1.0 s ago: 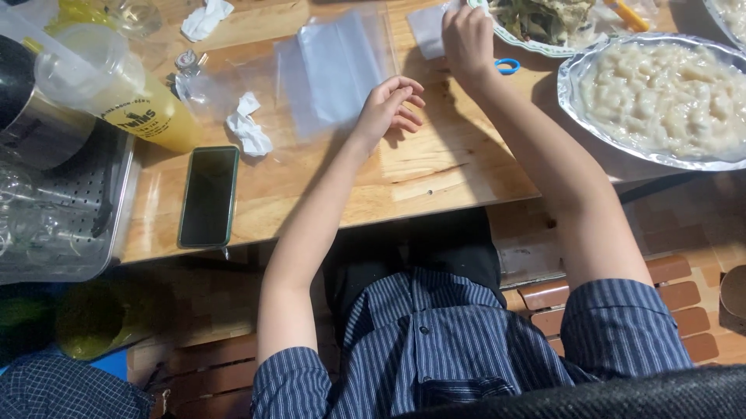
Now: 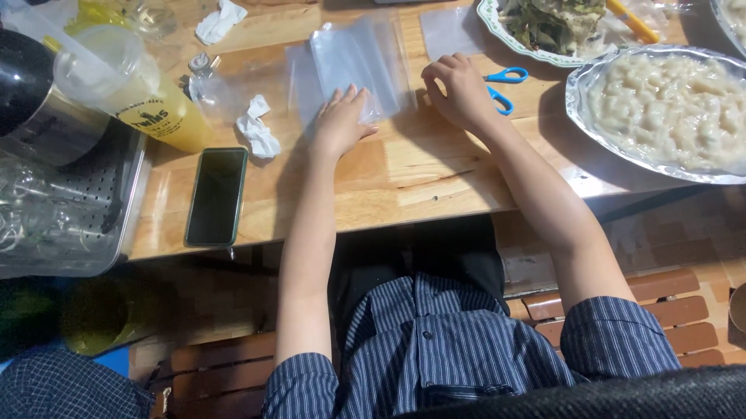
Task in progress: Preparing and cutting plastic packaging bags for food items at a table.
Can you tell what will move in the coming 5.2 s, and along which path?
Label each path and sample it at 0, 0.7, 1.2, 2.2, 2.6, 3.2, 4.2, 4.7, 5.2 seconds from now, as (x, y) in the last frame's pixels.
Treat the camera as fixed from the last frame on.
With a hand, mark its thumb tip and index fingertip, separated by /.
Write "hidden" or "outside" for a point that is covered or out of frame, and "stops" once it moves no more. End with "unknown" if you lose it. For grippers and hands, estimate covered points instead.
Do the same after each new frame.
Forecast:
clear plastic bag: (364, 68) (392, 69) (428, 56) (395, 169) (412, 158) (422, 119) (416, 100) (388, 101) (409, 99)
left hand: (374, 126)/(363, 93) (418, 111)/(425, 86) (368, 82)/(392, 52) (356, 107)/(361, 121) (387, 102)/(385, 105) (447, 122)/(436, 147) (411, 101)/(413, 97) (391, 88)/(394, 81) (411, 94)/(398, 98)
right hand: (434, 79)/(429, 83) (431, 75)/(408, 49) (453, 47)/(457, 45) (503, 30)/(425, 74) (442, 110)/(435, 116) (433, 71)/(420, 78) unknown

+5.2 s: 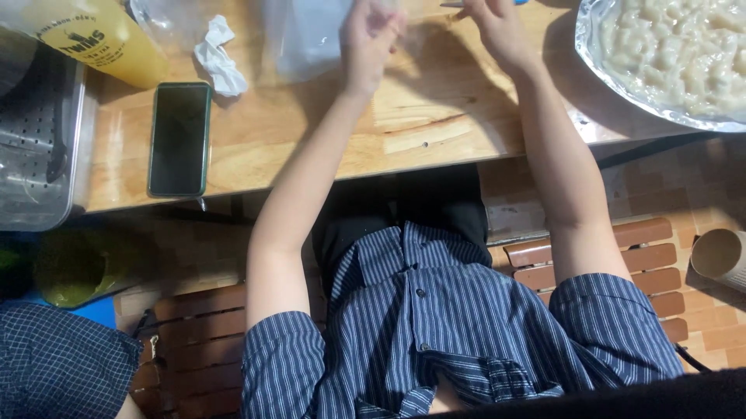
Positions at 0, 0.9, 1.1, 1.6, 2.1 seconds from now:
clear plastic bag: (402, 21) (366, 24) outside (378, 64) (406, 83)
left hand: (405, 15)/(390, 19) outside outside (340, 10)/outside outside
right hand: outside (458, 27)/(457, 29) outside (466, 11)/outside outside

